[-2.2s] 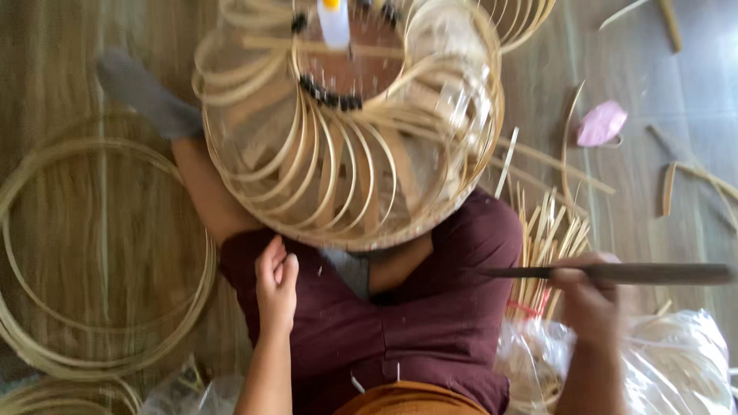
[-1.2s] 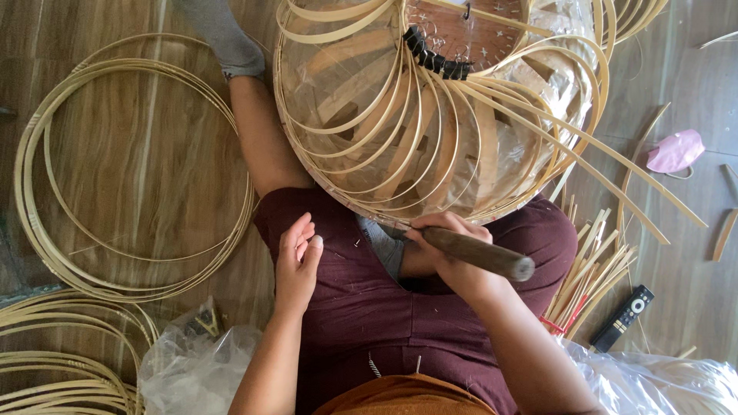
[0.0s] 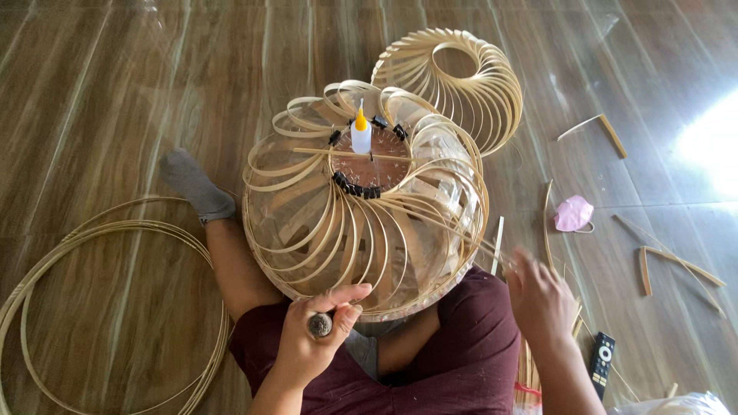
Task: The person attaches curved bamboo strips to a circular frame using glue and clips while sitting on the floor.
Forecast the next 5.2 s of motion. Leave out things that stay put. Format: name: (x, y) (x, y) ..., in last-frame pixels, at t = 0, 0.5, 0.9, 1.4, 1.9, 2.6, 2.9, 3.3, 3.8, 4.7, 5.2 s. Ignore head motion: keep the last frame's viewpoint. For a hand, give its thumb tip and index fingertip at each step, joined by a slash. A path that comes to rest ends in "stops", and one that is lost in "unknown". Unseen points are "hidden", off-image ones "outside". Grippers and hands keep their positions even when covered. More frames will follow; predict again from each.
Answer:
wooden-handled knife: (322, 322) (317, 327) (316, 328) (310, 323) (310, 313) (314, 303) (330, 314) (294, 335) (301, 352) (321, 337) (308, 320)
thin bamboo strip: (461, 228) (462, 265) (458, 250) (405, 249) (392, 244) (389, 234) (406, 238) (413, 255) (409, 249) (401, 247) (401, 247)
thin bamboo strip: (479, 236) (479, 236) (479, 236) (479, 236) (479, 236) (479, 236) (479, 236) (479, 236) (479, 236) (439, 233) (420, 247)
left hand: (358, 309)/(365, 291) (352, 310)/(359, 292) (352, 311)/(359, 291) (344, 305)/(350, 287) (340, 293)/(346, 276) (341, 283)/(348, 268) (356, 303)/(362, 285) (324, 312)/(330, 308) (336, 348)/(344, 341) (336, 338)/(342, 333) (318, 302)/(321, 293)
right hand: (509, 269)/(522, 243) (514, 378)/(492, 347) (416, 362)/(417, 351) (379, 332)/(367, 316) (374, 324)/(361, 307) (358, 324)/(353, 314) (345, 334)/(339, 319) (354, 339)/(348, 317) (352, 338)/(344, 314) (483, 287)/(482, 278) (386, 314)/(391, 309)

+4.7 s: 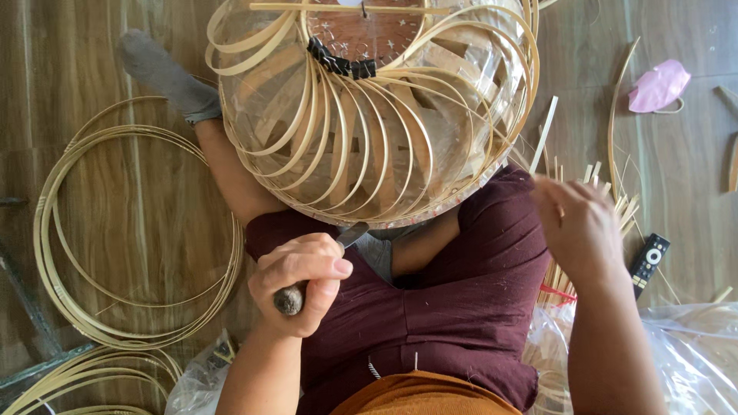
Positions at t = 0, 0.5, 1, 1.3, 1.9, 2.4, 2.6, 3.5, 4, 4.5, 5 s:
wooden-handled knife: (315, 272) (302, 248) (315, 249) (346, 251) (347, 250) (343, 250) (345, 253) (383, 278) (647, 223) (655, 255) (580, 252)
thin bamboo strip: (484, 121) (455, 141) (443, 143) (443, 146) (443, 149) (442, 148) (438, 150) (450, 151) stops
left hand: (335, 271)/(341, 268) (314, 225)/(317, 215) (327, 228)/(331, 218) (363, 242)/(369, 237) (363, 237)/(368, 231) (355, 239)/(357, 226) (354, 241)/(357, 229) (447, 297)/(445, 259) (396, 255)/(396, 221) (391, 251)/(393, 217) (369, 255)/(337, 220)
right hand: (537, 191)/(537, 179) (411, 221)/(417, 215) (395, 220)/(402, 215) (399, 217)/(407, 213) (401, 218)/(408, 215) (400, 218)/(405, 215) (400, 218)/(406, 214) (394, 269)/(404, 229) (588, 222)/(600, 213) (637, 258)/(635, 265) (590, 216)/(601, 217)

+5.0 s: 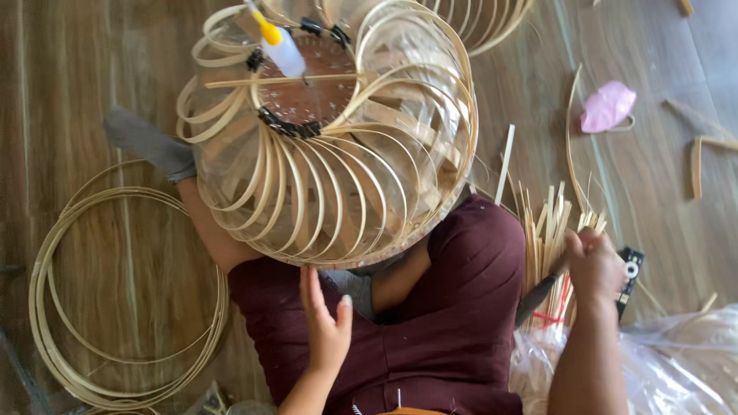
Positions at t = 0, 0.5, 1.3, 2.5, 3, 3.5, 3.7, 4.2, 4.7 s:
round frame with bamboo loops: (329, 127) (321, 135) (340, 151) stops
flat bamboo strip: hidden hidden hidden hidden (611, 190) (610, 284) (503, 300) (452, 322) (418, 229)
flat pale bamboo strip: hidden hidden hidden hidden hidden hidden hidden (475, 329) (437, 339)
left hand: (345, 296)/(310, 265) (313, 282)/(268, 257) (252, 264)/(231, 248) (256, 265)/(248, 251) (237, 264)/(230, 246) (242, 279)/(236, 259) (336, 290)/(332, 262) (394, 271)/(401, 256) (332, 228)/(317, 200)
right hand: (562, 238)/(573, 238) (456, 187)/(438, 182) (549, 252)/(571, 248) (582, 203)/(589, 204) (595, 206)/(615, 192) (581, 233)/(584, 226) (518, 264)/(513, 254) (468, 283)/(468, 258) (442, 258)/(438, 236)

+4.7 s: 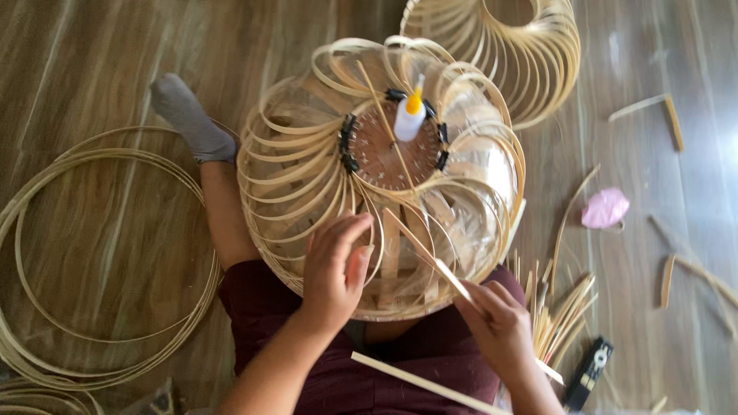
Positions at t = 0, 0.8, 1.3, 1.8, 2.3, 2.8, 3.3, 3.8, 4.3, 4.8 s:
glue bottle with yellow cap: (409, 118) (409, 118) (409, 118) (409, 118) (409, 118) (409, 118) (409, 118) (411, 114) (450, 165) (473, 204)
flat bamboo strip: (444, 271) (425, 246) (423, 245) (421, 244) (424, 249) (415, 240) (417, 241) (426, 242) (441, 260) (437, 254)
flat bamboo strip: (502, 329) (475, 297) (476, 295) (474, 293) (495, 279) (471, 275) (469, 271) (438, 235) (462, 259) (468, 264)
left hand: (375, 251)/(373, 223) (384, 250)/(389, 214) (384, 248)/(390, 212) (387, 246)/(392, 211) (383, 241)/(389, 207) (384, 243)/(387, 208) (380, 241)/(386, 203) (382, 239)/(386, 202) stops
right hand: (460, 302)/(461, 281) (442, 279)/(428, 248) (444, 280)/(431, 249) (443, 278)/(431, 249) (450, 239)/(438, 219) (430, 228)/(416, 210) (426, 206)/(424, 194) (391, 127)/(427, 93) (439, 179)/(459, 153) (463, 215)/(479, 192)

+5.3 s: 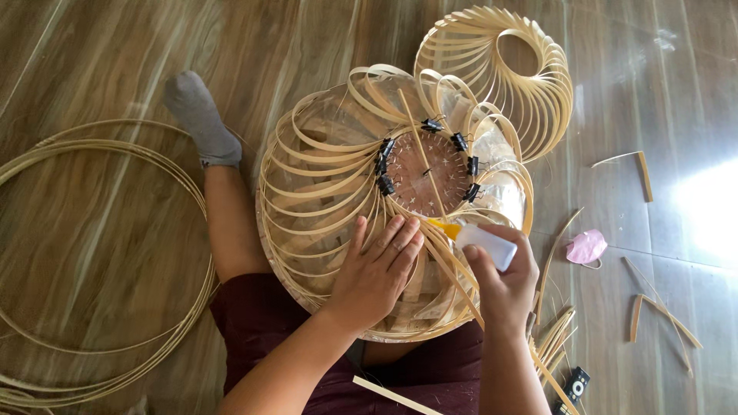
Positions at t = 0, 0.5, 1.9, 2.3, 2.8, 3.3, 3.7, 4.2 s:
glue bottle with yellow cap: (482, 244) (449, 227) (461, 234) (458, 230) (462, 228) (496, 191) (433, 140) (415, 157)
flat bamboo strip: (459, 286) (437, 260) (448, 273) (445, 267) (445, 266) (457, 276) (446, 273) (453, 273)
flat bamboo strip: (502, 311) (493, 308) (496, 313) (495, 309) (494, 307) (483, 286) (461, 269) (470, 273)
right hand: (469, 248)/(484, 231) (430, 228)/(457, 213) (443, 230)/(471, 220) (439, 229)/(468, 217) (441, 226)/(470, 215) (491, 203)/(498, 187) (424, 158)/(438, 131) (432, 176)/(457, 141)

